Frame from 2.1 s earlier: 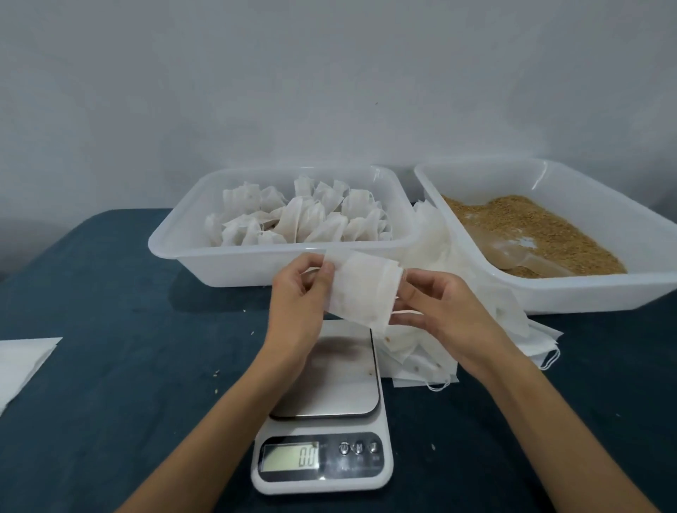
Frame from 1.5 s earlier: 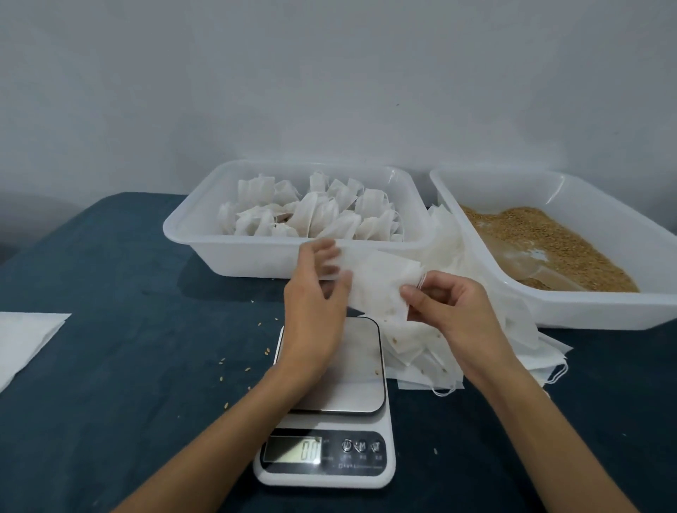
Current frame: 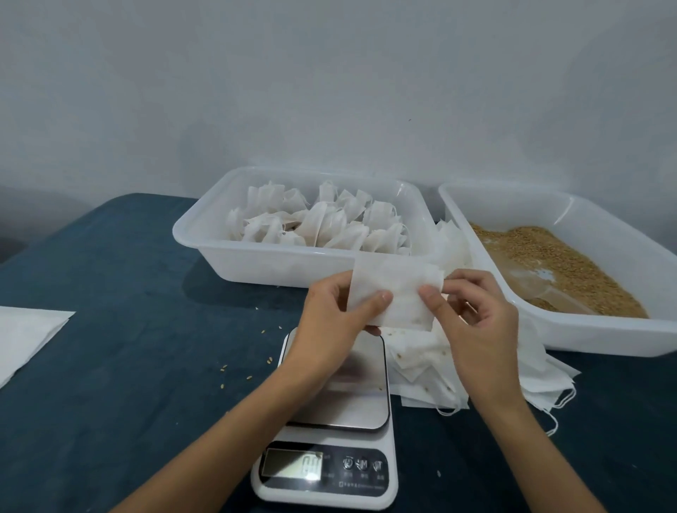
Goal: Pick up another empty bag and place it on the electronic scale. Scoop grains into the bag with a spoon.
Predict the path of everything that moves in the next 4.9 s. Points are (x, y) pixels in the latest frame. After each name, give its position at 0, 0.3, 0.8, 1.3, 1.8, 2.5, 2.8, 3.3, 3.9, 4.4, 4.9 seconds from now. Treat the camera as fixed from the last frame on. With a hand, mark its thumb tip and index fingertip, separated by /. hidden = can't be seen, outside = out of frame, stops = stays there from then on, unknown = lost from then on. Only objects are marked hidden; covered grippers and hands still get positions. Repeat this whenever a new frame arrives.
white drawstring filter bag: (395, 291) (400, 288) (398, 289) (396, 295) (398, 292) (376, 300) (368, 294) (366, 292) (366, 294) (366, 292) (352, 305)
clear plastic scoop: (531, 283) (531, 283) (531, 283) (531, 283) (531, 283) (534, 282) (528, 272) (545, 241) (501, 246) (524, 241) (439, 268)
left hand: (382, 294)/(387, 288) (374, 281)/(377, 292) (368, 278)/(372, 296) (365, 281)/(374, 290) (351, 267)/(352, 252) (417, 315)/(396, 290) (396, 315)/(391, 287) (395, 310)/(391, 282) (394, 313)/(388, 287) (402, 306)/(390, 285) (388, 325)/(376, 299)
right hand: (425, 287)/(425, 291) (437, 280)/(431, 292) (421, 293)/(408, 290) (407, 303)/(411, 323) (439, 280)/(434, 309) (553, 285)/(579, 263) (574, 297)/(579, 295) (614, 251)/(601, 240) (527, 256)/(520, 249) (538, 248)/(554, 252) (496, 278)/(484, 261)

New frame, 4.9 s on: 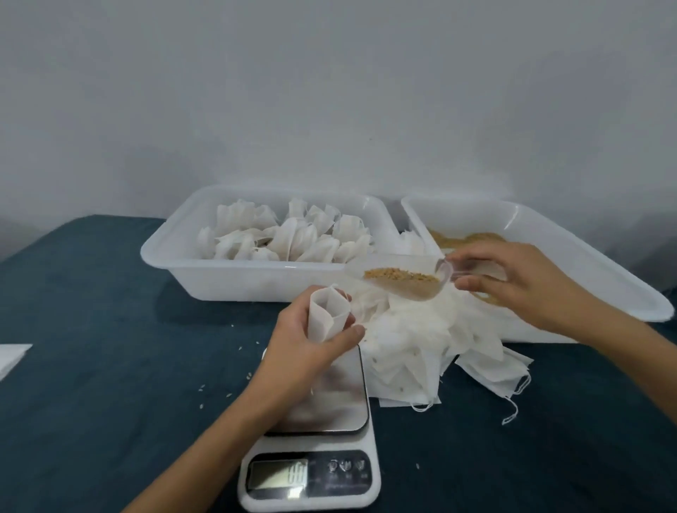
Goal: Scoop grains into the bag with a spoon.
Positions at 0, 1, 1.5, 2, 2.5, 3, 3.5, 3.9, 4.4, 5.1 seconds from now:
clear plastic scoop: (404, 276) (376, 286) (375, 287) (372, 286) (371, 287) (368, 286) stops
left hand: (362, 331)/(349, 308) (368, 339)/(345, 299) (372, 336)/(346, 294) (370, 330)/(347, 294) (369, 330)/(346, 291) (368, 333)/(344, 292) stops
right hand: (454, 282)/(443, 267) (440, 266)/(415, 243) (437, 268)/(415, 247) (435, 268)/(414, 247) (435, 266)/(411, 246) (431, 264)/(410, 244) (430, 264)/(409, 244) (431, 268)/(411, 247) (430, 265)/(409, 244) (428, 263)/(409, 243)

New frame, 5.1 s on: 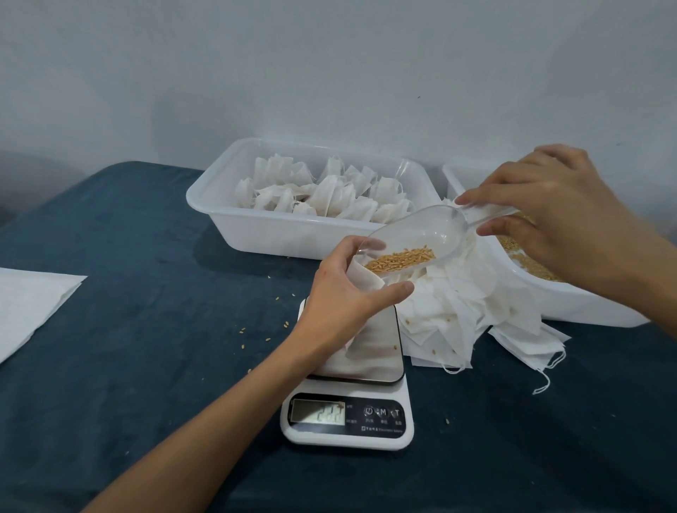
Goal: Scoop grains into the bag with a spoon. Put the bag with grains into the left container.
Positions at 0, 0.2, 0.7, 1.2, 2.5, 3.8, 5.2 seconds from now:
white drawstring filter bag: (364, 277) (363, 277) (362, 277) (363, 276) (326, 174) (311, 179) (310, 169)
clear plastic scoop: (418, 241) (417, 241) (416, 239) (423, 235) (544, 248) stops
left hand: (409, 287)/(387, 249) (408, 287)/(387, 248) (406, 286)/(385, 249) (394, 289)/(382, 247) (314, 128)/(334, 153) (323, 140)/(306, 141) (385, 248)/(389, 259)
right hand: (484, 226)/(466, 203) (485, 225)/(465, 204) (482, 225)/(463, 202) (487, 239)/(472, 219) (469, 209)/(463, 214) (493, 204)/(479, 207) (449, 205)/(436, 205)

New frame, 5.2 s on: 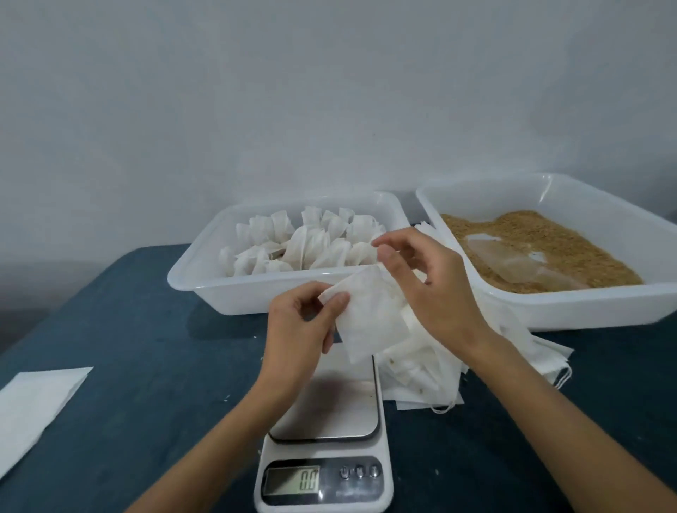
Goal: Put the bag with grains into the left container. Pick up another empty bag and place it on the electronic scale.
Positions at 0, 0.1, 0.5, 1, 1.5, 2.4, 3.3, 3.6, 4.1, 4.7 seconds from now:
white drawstring filter bag: (367, 312) (356, 317) (337, 323) (332, 310) (325, 314) (321, 303) (329, 300) (331, 303) (327, 330) (319, 325)
left hand: (341, 295)/(345, 306) (329, 297)/(330, 312) (318, 307)/(306, 326) (338, 319)/(325, 320) (319, 300)/(324, 312) (297, 292)/(319, 297) (288, 288)/(308, 307) (348, 329)/(310, 265) (362, 333)/(340, 311) (350, 327)/(336, 305)
right hand: (381, 245)/(374, 246) (357, 270)/(355, 259) (351, 292)/(348, 289) (345, 299)/(360, 298) (337, 303)/(327, 295) (340, 293)/(344, 302) (352, 287)/(331, 297) (346, 289)/(362, 318) (357, 279)/(325, 299) (551, 279)/(565, 275)

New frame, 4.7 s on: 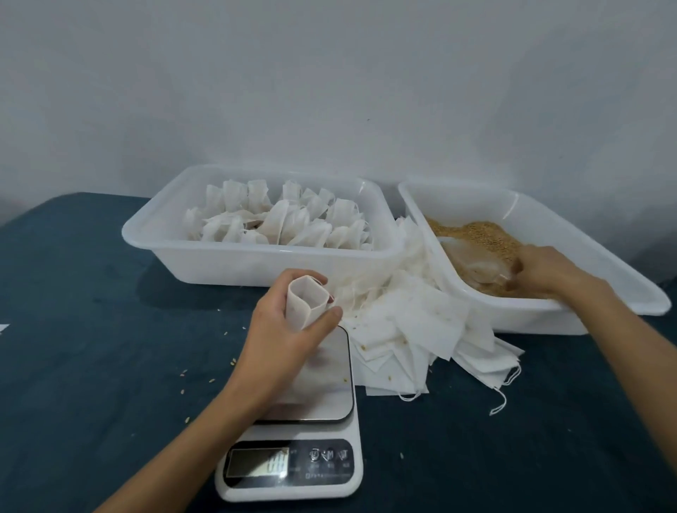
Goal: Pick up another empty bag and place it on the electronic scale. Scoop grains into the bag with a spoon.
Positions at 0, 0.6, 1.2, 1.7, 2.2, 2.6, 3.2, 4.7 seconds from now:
clear plastic scoop: (478, 264) (490, 281) (488, 283) (441, 233) (356, 272) (365, 266) (369, 274) (364, 272)
white drawstring filter bag: (305, 304) (306, 305) (304, 305) (310, 307) (308, 310) (308, 302) (311, 309) (320, 314)
left hand: (339, 309)/(325, 285) (339, 311)/(328, 284) (338, 311)/(326, 286) (344, 314)/(331, 292) (344, 315)/(324, 296) (341, 311)/(323, 298) (348, 322)/(334, 290) (359, 329)/(339, 290)
right hand: (508, 288)/(521, 285) (526, 290)/(515, 287) (525, 299)/(512, 300) (476, 247)/(474, 240) (405, 265)/(393, 246) (420, 255)/(400, 234) (430, 256)/(405, 231) (425, 250)/(401, 226)

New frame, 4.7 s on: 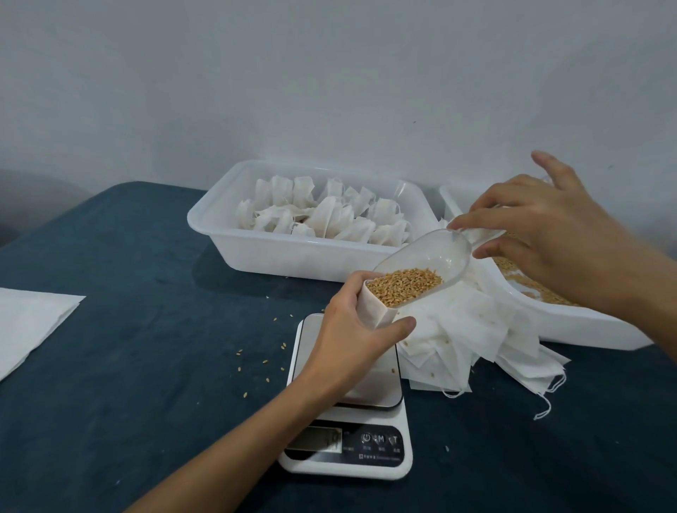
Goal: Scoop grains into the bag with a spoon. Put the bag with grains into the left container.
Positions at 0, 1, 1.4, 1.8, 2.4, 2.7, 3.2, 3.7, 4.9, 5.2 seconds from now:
clear plastic scoop: (421, 269) (420, 268) (419, 266) (415, 268) (443, 224) (519, 224) (516, 278) (505, 267) stops
white drawstring filter bag: (374, 306) (374, 306) (372, 305) (371, 309) (367, 324) (366, 332) (367, 315) (368, 203) hidden hidden
left hand: (413, 323)/(392, 284) (409, 325)/(393, 278) (410, 321)/(393, 276) (406, 325)/(392, 275) (399, 320)/(383, 273) (385, 303)/(392, 314) (379, 280)/(396, 288) (376, 173)/(386, 186) (427, 183)/(425, 185) (478, 309)/(478, 286)
right hand: (482, 251)/(460, 226) (481, 249)/(458, 225) (480, 246)/(457, 220) (478, 244)/(453, 221) (490, 241)/(492, 213) (535, 250)/(550, 238) (528, 294)/(544, 295) (523, 244)/(527, 238) (529, 249)/(523, 244) (534, 246)/(524, 244)

